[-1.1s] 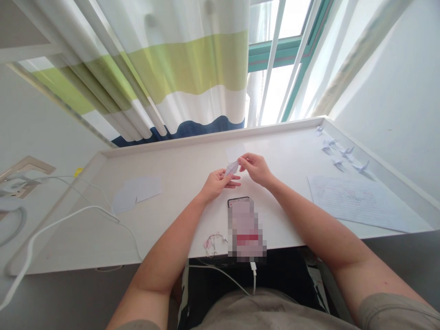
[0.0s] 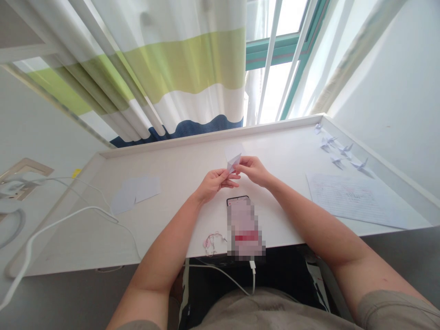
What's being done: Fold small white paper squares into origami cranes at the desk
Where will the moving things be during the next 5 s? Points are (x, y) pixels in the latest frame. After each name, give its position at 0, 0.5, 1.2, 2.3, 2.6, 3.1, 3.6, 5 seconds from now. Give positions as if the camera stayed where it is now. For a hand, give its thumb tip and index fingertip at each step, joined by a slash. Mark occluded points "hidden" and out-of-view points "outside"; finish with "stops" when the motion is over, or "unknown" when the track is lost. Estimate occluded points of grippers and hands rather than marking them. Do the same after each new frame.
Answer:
partly folded white origami paper: (234, 164) (237, 165) (237, 168) (239, 172) stops
left hand: (230, 169)/(237, 174) (236, 171)/(241, 173) (230, 167)/(240, 175) (239, 178)/(237, 187) (236, 172)/(240, 182) (238, 176)/(241, 186) (240, 179)/(240, 188) (239, 178)/(238, 184)
right hand: (231, 167)/(232, 170) (228, 166)/(230, 173) (237, 156)/(229, 171) (236, 157)/(230, 171) stops

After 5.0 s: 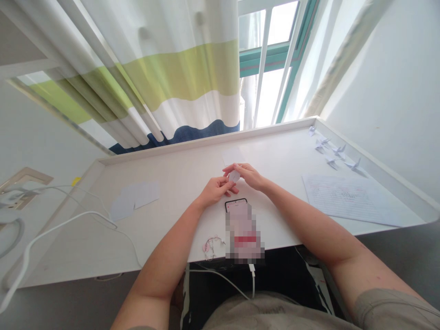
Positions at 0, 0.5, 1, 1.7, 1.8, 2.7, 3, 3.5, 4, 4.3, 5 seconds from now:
partly folded white origami paper: (234, 176) (233, 175) (231, 172) (230, 171) (230, 171) (231, 172) (232, 170) (231, 169) (224, 169) (228, 164) (223, 170)
left hand: (237, 182)/(236, 188) (236, 181)/(235, 187) (234, 179)/(233, 184) (234, 178)/(233, 184) (234, 179)/(233, 184) (235, 179)/(234, 184) (235, 178)/(235, 184) (234, 175)/(232, 183) (223, 173)/(225, 167) (227, 172)/(226, 164) (227, 171)/(221, 168)
right hand: (231, 163)/(224, 174) (232, 166)/(223, 170) (232, 164)/(228, 169) (235, 160)/(228, 165) (234, 161)/(229, 165) (232, 160)/(233, 167) (233, 157)/(235, 166) (225, 170)/(229, 176) (224, 166)/(226, 170) (230, 164)/(229, 169) (225, 171)/(223, 171)

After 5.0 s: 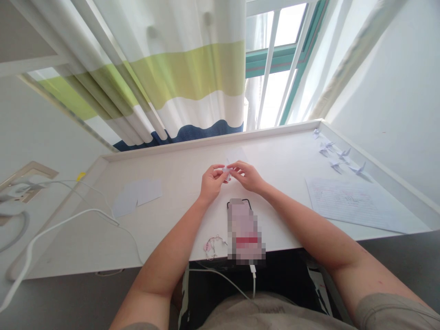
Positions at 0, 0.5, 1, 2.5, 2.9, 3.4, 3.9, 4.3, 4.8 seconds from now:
left hand: (231, 171)/(224, 168) (229, 170)/(225, 174) (229, 170)/(223, 171) (228, 172)/(226, 174) (231, 175)/(224, 174) (231, 173)/(228, 174) (232, 175)/(229, 179) (229, 172)/(228, 178) (232, 178)/(231, 173)

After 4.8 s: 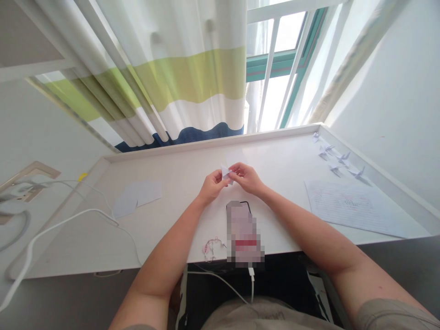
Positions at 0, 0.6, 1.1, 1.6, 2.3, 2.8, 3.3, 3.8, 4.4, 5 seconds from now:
right hand: (227, 174)/(229, 172) (230, 177)/(225, 178) (228, 180)/(227, 181) (229, 180)/(229, 183) (231, 181)/(232, 184) (227, 182)/(230, 183) (229, 179)/(231, 183) (230, 178)/(233, 182) stops

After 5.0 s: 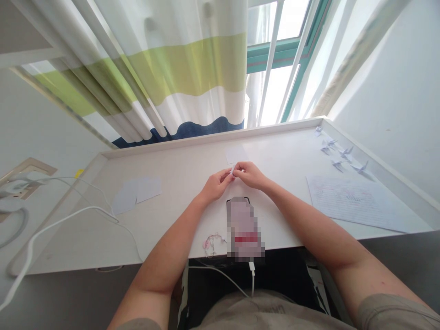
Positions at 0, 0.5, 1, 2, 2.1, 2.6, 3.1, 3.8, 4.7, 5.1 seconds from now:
partly folded white origami paper: (232, 171) (231, 171) (232, 171) (230, 169) (230, 169) (229, 171) (230, 168) (230, 166) (229, 162) (228, 163)
left hand: (234, 176)/(235, 169) (234, 177)/(235, 169) (230, 174)/(235, 170) (227, 173)/(230, 169) (227, 173)/(230, 168) (227, 174)/(233, 171) (224, 174)/(231, 167) (226, 172)/(230, 160) (227, 165)/(229, 156) (231, 168)/(230, 157)
right hand: (234, 173)/(235, 177) (230, 172)/(232, 176) (233, 173)/(236, 175) (229, 172)/(232, 167) (229, 173)/(231, 166) (229, 172)/(224, 169) (231, 171)/(228, 165) (233, 167)/(233, 166) (229, 166)/(226, 162) (229, 168)/(224, 166)

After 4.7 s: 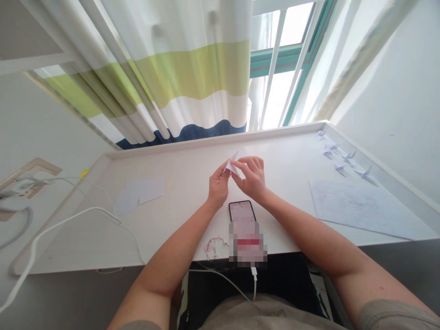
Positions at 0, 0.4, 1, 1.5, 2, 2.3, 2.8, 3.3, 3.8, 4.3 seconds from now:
partly folded white origami paper: (232, 165) (231, 166) (230, 165) (233, 168) (235, 171) (235, 173) (235, 172) stops
left hand: (230, 168)/(232, 159) (234, 170)/(233, 160) (231, 168)/(230, 163) (228, 167)/(229, 163) (228, 167)/(236, 166) (230, 168)/(236, 168) (233, 170)/(237, 168) (233, 170)/(233, 172) stops
right hand: (231, 169)/(229, 165) (232, 170)/(227, 169) (233, 167)/(233, 169) (233, 168)/(237, 169) (234, 169)/(234, 170) (233, 169)/(231, 170) (237, 166)/(239, 171) (233, 166)/(238, 169) stops

